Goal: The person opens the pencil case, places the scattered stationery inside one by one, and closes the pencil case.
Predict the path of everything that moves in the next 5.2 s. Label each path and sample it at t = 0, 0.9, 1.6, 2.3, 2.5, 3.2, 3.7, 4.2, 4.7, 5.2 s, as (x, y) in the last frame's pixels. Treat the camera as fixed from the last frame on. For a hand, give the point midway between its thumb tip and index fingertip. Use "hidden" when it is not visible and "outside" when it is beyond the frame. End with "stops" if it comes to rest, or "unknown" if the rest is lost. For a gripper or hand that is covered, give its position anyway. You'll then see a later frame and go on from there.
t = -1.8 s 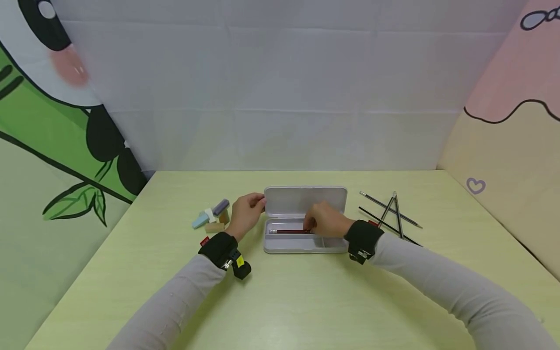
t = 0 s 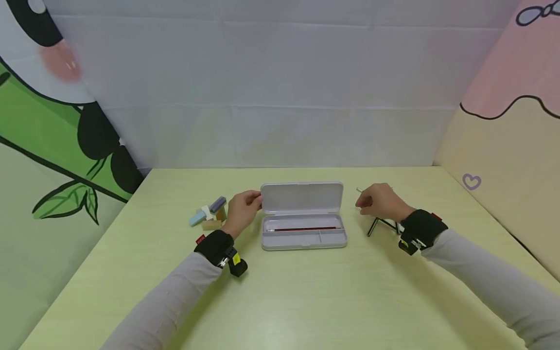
dark blue pencil: (394, 209) (394, 209) (394, 209) (395, 205) (396, 204) (397, 193) (384, 187) (360, 184) (337, 190) (311, 200)
right hand: (351, 210) (378, 203) (379, 204) (386, 204) (391, 202) (392, 198) (373, 190) (348, 187) (329, 192) (305, 202)

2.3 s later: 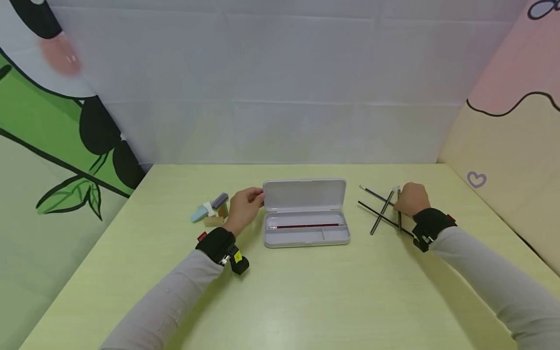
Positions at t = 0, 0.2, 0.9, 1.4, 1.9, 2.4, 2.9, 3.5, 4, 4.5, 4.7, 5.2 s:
dark blue pencil: (399, 209) (400, 208) (402, 196) (388, 190) (363, 187) (340, 192) (313, 201) (307, 209) (305, 216) (305, 222) stops
right hand: (390, 206) (395, 204) (396, 201) (377, 191) (352, 188) (331, 193) (307, 202) (297, 210) (297, 216) (297, 222) stops

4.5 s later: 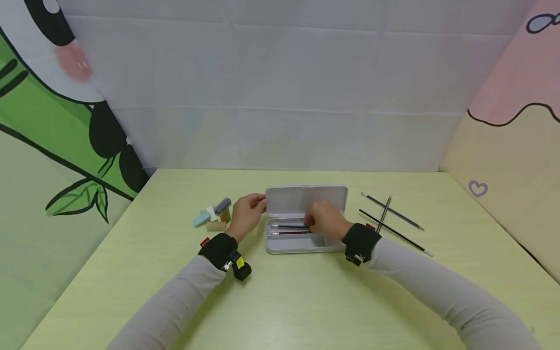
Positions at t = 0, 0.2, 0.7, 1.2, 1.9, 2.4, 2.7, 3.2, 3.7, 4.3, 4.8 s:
black pencil: (395, 232) (395, 232) (395, 232) (395, 232) (395, 232) (395, 232) (395, 232) (394, 220) (394, 219) (383, 217) (369, 213)
right hand: (300, 227) (300, 226) (302, 227) (303, 230) (329, 222) (356, 214) (366, 217) (377, 214) (378, 216) (367, 214) (354, 211)

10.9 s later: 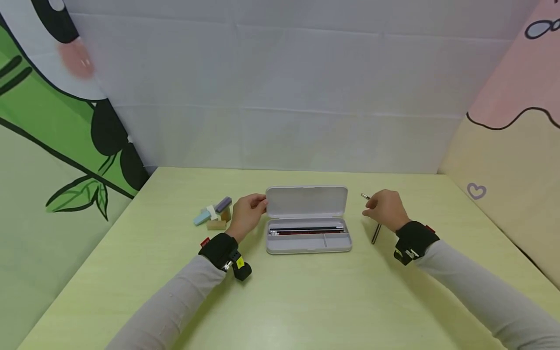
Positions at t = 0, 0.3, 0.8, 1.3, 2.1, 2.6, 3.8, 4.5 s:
dark striped pencil: (381, 222) (381, 222) (382, 220) (385, 219) (363, 207) (354, 207) (327, 219) (321, 212)
right hand: (356, 210) (368, 214) (375, 219) (378, 217) (356, 202) (341, 202) (311, 214) (306, 213)

